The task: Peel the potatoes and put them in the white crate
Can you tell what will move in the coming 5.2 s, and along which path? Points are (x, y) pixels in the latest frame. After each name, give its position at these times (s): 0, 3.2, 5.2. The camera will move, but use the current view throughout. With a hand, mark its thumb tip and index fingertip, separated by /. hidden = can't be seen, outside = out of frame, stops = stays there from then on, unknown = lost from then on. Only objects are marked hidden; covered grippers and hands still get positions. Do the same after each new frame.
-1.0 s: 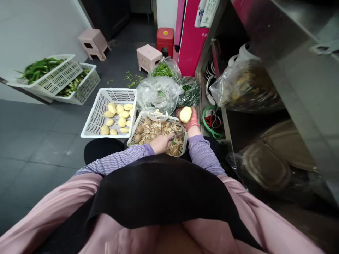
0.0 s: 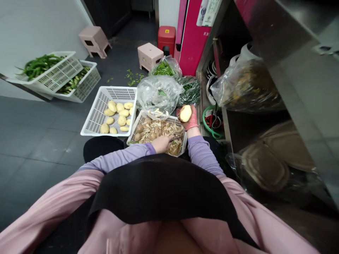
metal vegetable peeler: (175, 138) (155, 115) (173, 125)
medium potato: (185, 114) hidden (177, 135)
left hand: (169, 136)/(173, 129) (151, 121)/(152, 119) (164, 113)/(165, 116)

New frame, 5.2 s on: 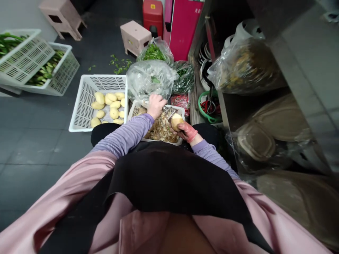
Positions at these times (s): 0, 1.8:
medium potato: (177, 122) (177, 111)
left hand: (161, 102)/(162, 105) (167, 124)/(170, 115)
right hand: (176, 127)/(170, 122) (184, 102)/(178, 104)

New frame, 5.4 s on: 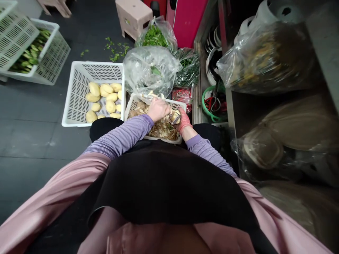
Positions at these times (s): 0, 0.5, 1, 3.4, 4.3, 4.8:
metal vegetable peeler: (174, 116) (161, 102) (176, 119) (161, 104) (165, 110) (167, 113)
left hand: (166, 105)/(162, 110) (161, 99)/(158, 106) (169, 105)/(163, 111) (163, 98)/(157, 106) unknown

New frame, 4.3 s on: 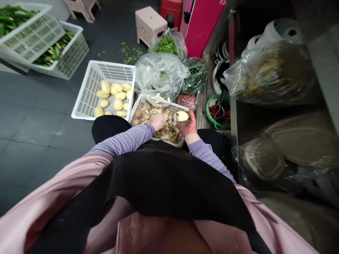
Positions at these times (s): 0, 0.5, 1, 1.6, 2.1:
metal vegetable peeler: (170, 111) (172, 114) (172, 116) (171, 114) (162, 104)
medium potato: (182, 116) (178, 119) (177, 122) (175, 120) (178, 119)
right hand: (186, 107)/(182, 109) (176, 124)/(175, 112) (172, 128)/(174, 117) (172, 127)/(174, 115) (175, 124)/(178, 113)

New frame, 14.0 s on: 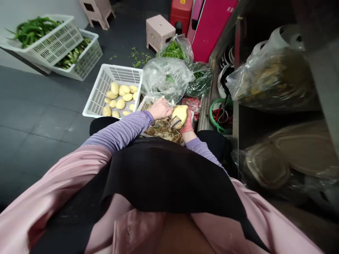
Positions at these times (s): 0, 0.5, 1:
metal vegetable peeler: (175, 121) (175, 117) (172, 112)
left hand: (173, 108)/(167, 113) (174, 104)/(166, 109) (167, 102)/(160, 107)

